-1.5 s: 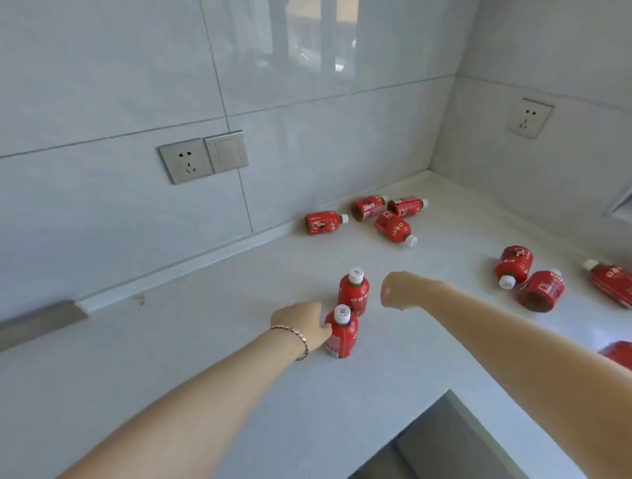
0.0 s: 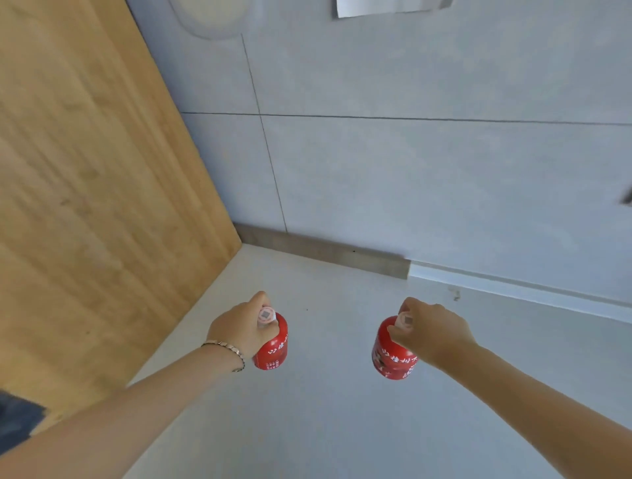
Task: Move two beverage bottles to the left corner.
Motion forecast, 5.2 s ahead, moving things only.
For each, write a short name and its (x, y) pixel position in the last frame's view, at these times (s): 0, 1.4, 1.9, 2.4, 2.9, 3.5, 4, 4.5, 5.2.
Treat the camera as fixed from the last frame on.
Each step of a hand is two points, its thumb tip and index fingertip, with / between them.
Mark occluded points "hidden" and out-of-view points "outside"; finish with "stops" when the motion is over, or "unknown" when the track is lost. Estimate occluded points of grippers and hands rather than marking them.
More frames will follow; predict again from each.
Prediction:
red juice bottle with white cap: (271, 342) (255, 255) stops
red juice bottle with white cap: (394, 349) (299, 273) stops
red juice bottle with white cap: hidden hidden hidden hidden hidden hidden hidden outside (297, 416)
left hand: (273, 317)/(265, 312) (310, 284)/(305, 289) outside outside outside unknown
right hand: (390, 321)/(397, 311) (357, 333)/(374, 339) outside unknown

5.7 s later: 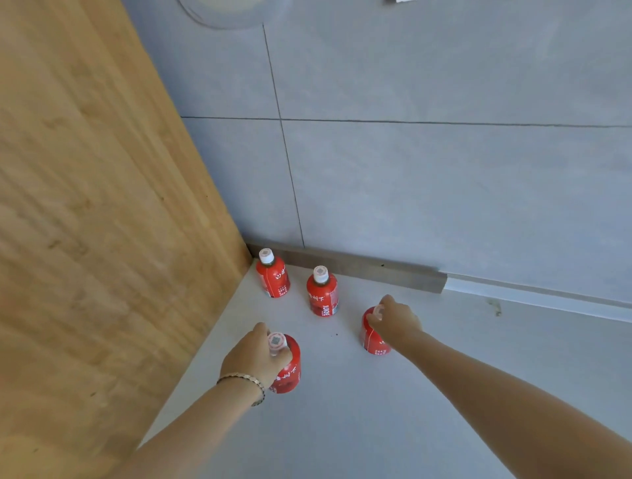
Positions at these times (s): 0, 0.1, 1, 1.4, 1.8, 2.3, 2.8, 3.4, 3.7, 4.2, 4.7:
left hand: (285, 342)/(272, 341) (284, 339)/(270, 335) outside unknown
right hand: (376, 312)/(383, 308) (375, 309)/(384, 306) outside unknown

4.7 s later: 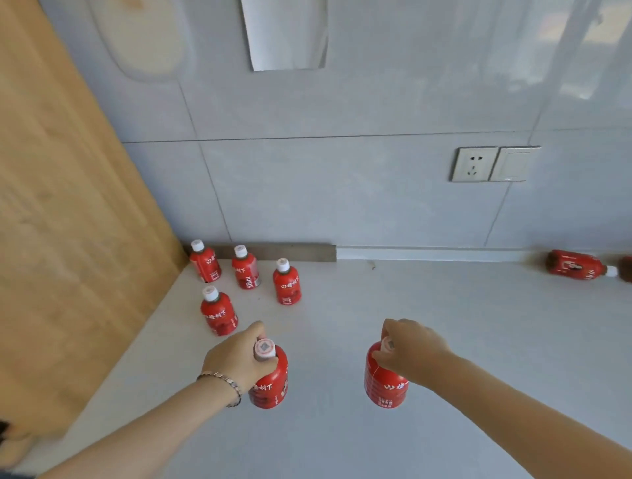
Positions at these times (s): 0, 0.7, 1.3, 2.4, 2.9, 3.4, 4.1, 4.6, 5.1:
red juice bottle with white cap: (386, 375) (266, 318) (264, 311) stops
red juice bottle with white cap: (268, 375) (181, 340) hidden hidden hidden hidden hidden (183, 341) (183, 341)
red juice bottle with white cap: (578, 265) (578, 265) (578, 265) (569, 261) (604, 272) outside outside (558, 435) (254, 373)
red juice bottle with white cap: outside outside outside outside outside outside outside outside (353, 357)
left hand: (275, 351)/(265, 346) (174, 322)/(163, 319) (378, 315)/(373, 318) (629, 272)/(621, 263) (623, 280)/(620, 266) outside outside (605, 400)/(576, 393) (264, 339)/(247, 346)
right hand: (374, 346)/(381, 335) (259, 305)/(268, 292) (465, 357)/(473, 363) outside outside outside outside outside (349, 328)/(374, 338)

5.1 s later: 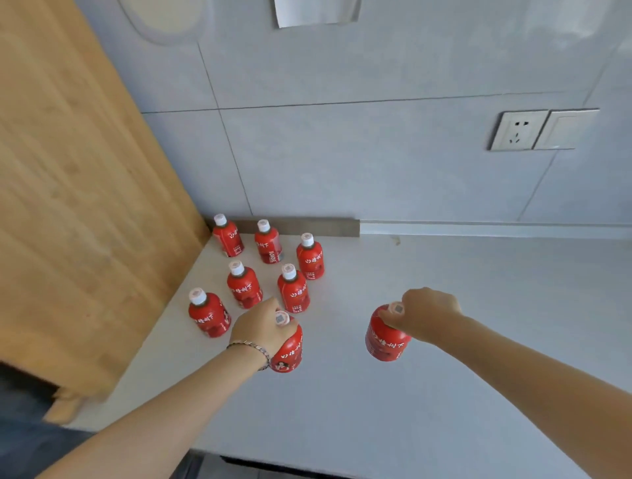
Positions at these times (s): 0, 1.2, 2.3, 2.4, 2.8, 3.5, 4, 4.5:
red juice bottle with white cap: (387, 334) (321, 286) stops
left hand: (296, 314)/(280, 321) (415, 307)/(417, 313) outside outside outside outside outside outside
right hand: (383, 305)/(409, 316) (493, 346)/(499, 349) outside outside outside outside outside outside

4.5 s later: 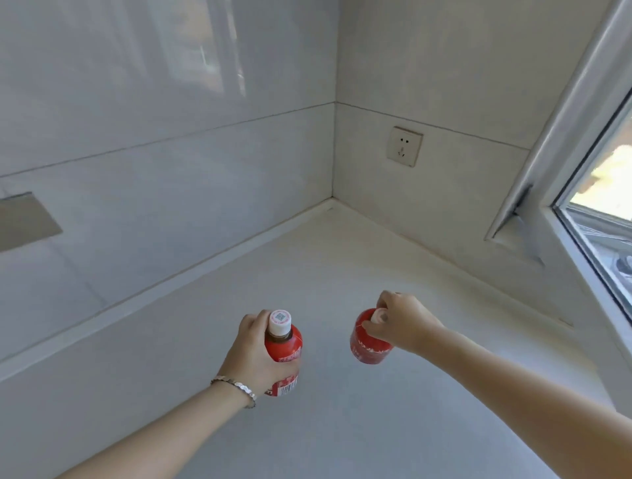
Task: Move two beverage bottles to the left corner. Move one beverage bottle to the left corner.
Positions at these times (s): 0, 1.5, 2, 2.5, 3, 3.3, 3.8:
red juice bottle with white cap: (370, 337) outside outside stops

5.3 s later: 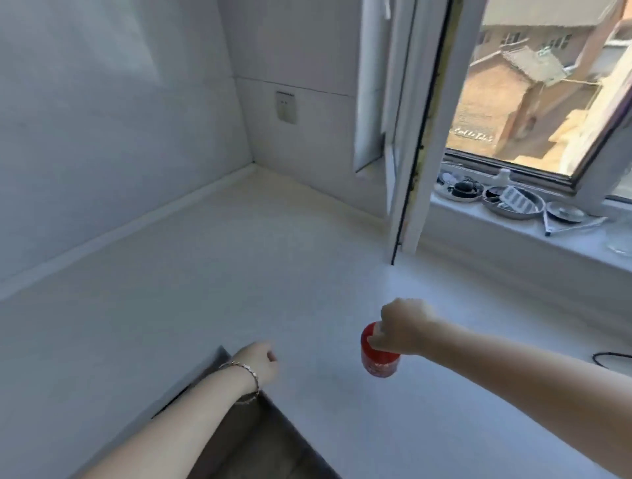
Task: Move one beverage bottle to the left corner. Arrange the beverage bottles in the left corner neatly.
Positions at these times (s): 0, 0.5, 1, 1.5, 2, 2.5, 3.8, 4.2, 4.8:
red juice bottle with white cap: (379, 350) outside outside outside outside stops
left hand: (271, 361)/(275, 369) outside outside outside outside outside outside outside outside
right hand: (372, 325)/(388, 327) outside outside outside outside outside outside outside outside

